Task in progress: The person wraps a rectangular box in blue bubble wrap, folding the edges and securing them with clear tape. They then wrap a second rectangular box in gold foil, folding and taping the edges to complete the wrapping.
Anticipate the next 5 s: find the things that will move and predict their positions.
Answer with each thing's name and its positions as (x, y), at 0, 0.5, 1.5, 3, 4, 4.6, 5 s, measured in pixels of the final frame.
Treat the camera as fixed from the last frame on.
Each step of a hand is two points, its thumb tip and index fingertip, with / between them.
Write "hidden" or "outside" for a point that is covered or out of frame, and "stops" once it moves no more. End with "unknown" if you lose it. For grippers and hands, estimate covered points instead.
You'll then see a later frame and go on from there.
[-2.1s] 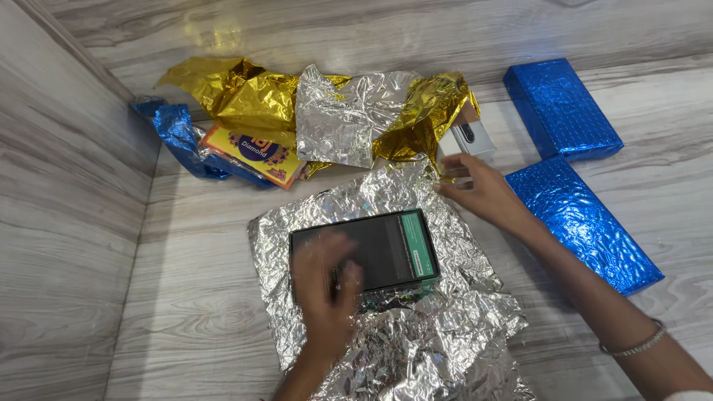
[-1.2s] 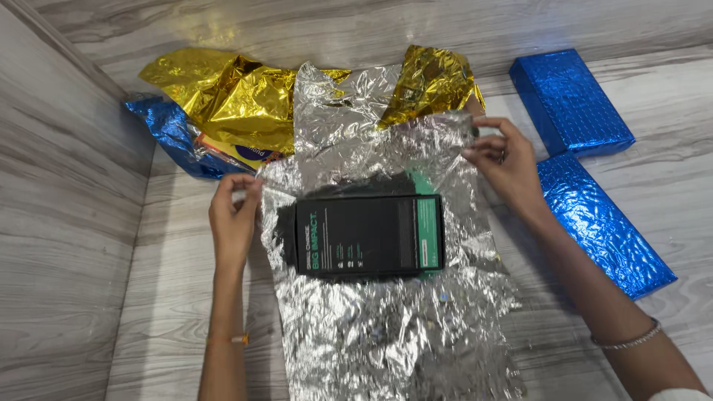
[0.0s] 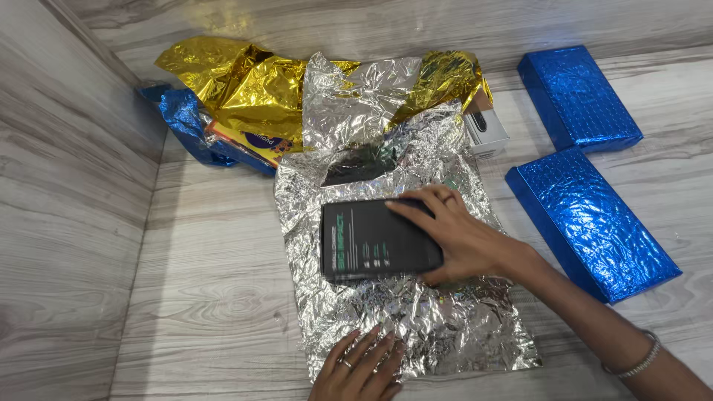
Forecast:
black and green box: (381, 238) (389, 262) (391, 247) (391, 247) (391, 247) (391, 247) (383, 238)
gold foil sheet with silver backing: (401, 281) (397, 244) (394, 217) (389, 214) stops
left hand: (400, 387)/(397, 350) (396, 382)/(396, 372) (317, 332)/(309, 314) (409, 337)/(382, 279) (390, 316)/(378, 275) stops
right hand: (426, 283)/(390, 204) (425, 316)/(402, 239) (499, 269)/(498, 249) (425, 313)/(411, 269) (480, 291)/(433, 243) (462, 283)/(421, 239) (439, 297)/(395, 223)

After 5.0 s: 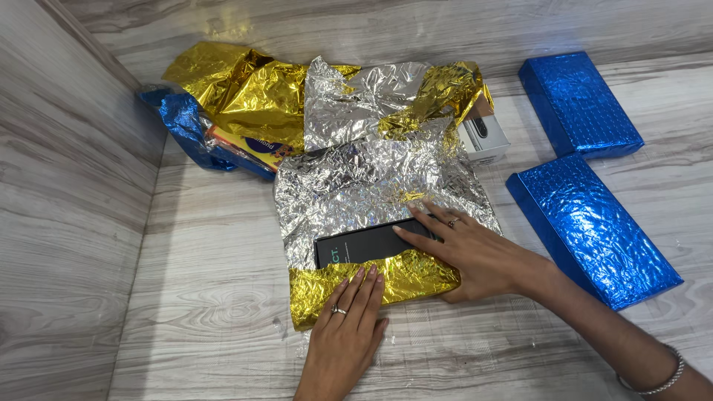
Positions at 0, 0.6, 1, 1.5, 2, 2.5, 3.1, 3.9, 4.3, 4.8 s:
black and green box: (382, 243) (375, 223) hidden hidden hidden hidden hidden hidden hidden hidden
gold foil sheet with silver backing: (388, 214) (386, 207) (385, 199) (383, 192) (391, 191) (386, 194) (377, 198) (375, 193) (380, 189) (384, 192)
left hand: (386, 320)/(378, 278) (353, 275)/(367, 240) (360, 239)/(359, 207) (357, 226)/(354, 193) (361, 226)/(355, 194) (363, 223)/(358, 189) (246, 243)/(246, 242) (304, 207)/(273, 173) (361, 218)/(357, 178) (350, 227)/(350, 178)
right hand: (439, 301)/(395, 226) (450, 273)/(400, 190) (420, 224)/(407, 142) (399, 213)/(389, 167) (456, 203)/(451, 155) (385, 211)/(382, 165) (382, 212)/(381, 168) (381, 209)/(381, 168) (382, 210)/(382, 168) (431, 209)/(422, 166)

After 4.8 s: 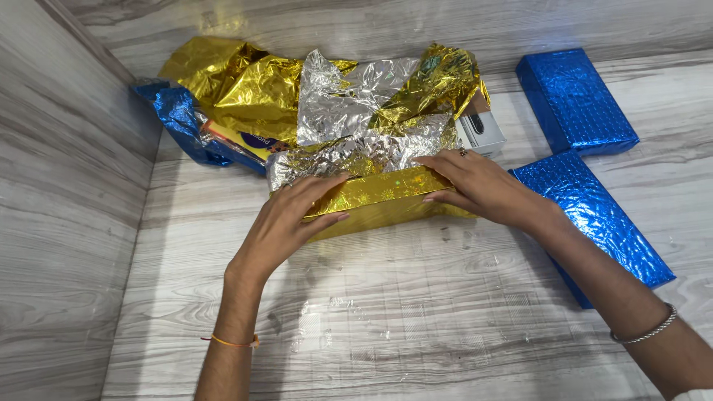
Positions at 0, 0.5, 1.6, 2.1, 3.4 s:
gold foil sheet with silver backing: (381, 185) (383, 201) (385, 202) (377, 204) (384, 215)
left hand: (347, 219)/(347, 171) (333, 239)/(326, 199) (330, 240)/(319, 206) (332, 242)/(319, 209) (333, 248)/(280, 207)
right hand: (428, 202)/(419, 159) (440, 218)/(436, 176) (382, 153)/(377, 126) (364, 165)/(364, 154) (403, 232)/(384, 197)

